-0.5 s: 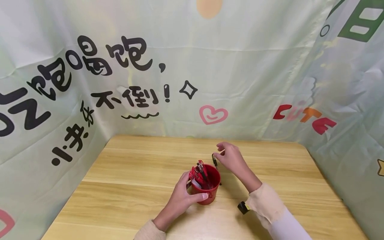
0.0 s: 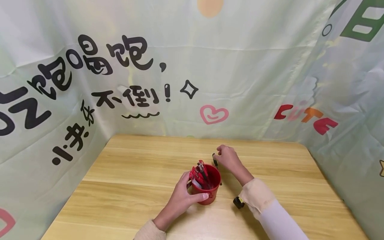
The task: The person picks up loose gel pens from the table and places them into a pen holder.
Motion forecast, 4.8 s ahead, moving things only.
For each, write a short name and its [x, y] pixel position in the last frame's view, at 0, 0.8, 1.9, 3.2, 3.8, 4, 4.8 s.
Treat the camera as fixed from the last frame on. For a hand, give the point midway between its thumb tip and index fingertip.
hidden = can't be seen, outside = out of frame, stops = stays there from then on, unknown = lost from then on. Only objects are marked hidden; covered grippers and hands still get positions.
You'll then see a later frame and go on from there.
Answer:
black gel pen: [217, 167] [219, 169] [225, 167] [218, 155] [208, 166] [205, 171] [203, 175]
right hand: [219, 154] [223, 161] [223, 159] [213, 145] [207, 155] [204, 161] [204, 177]

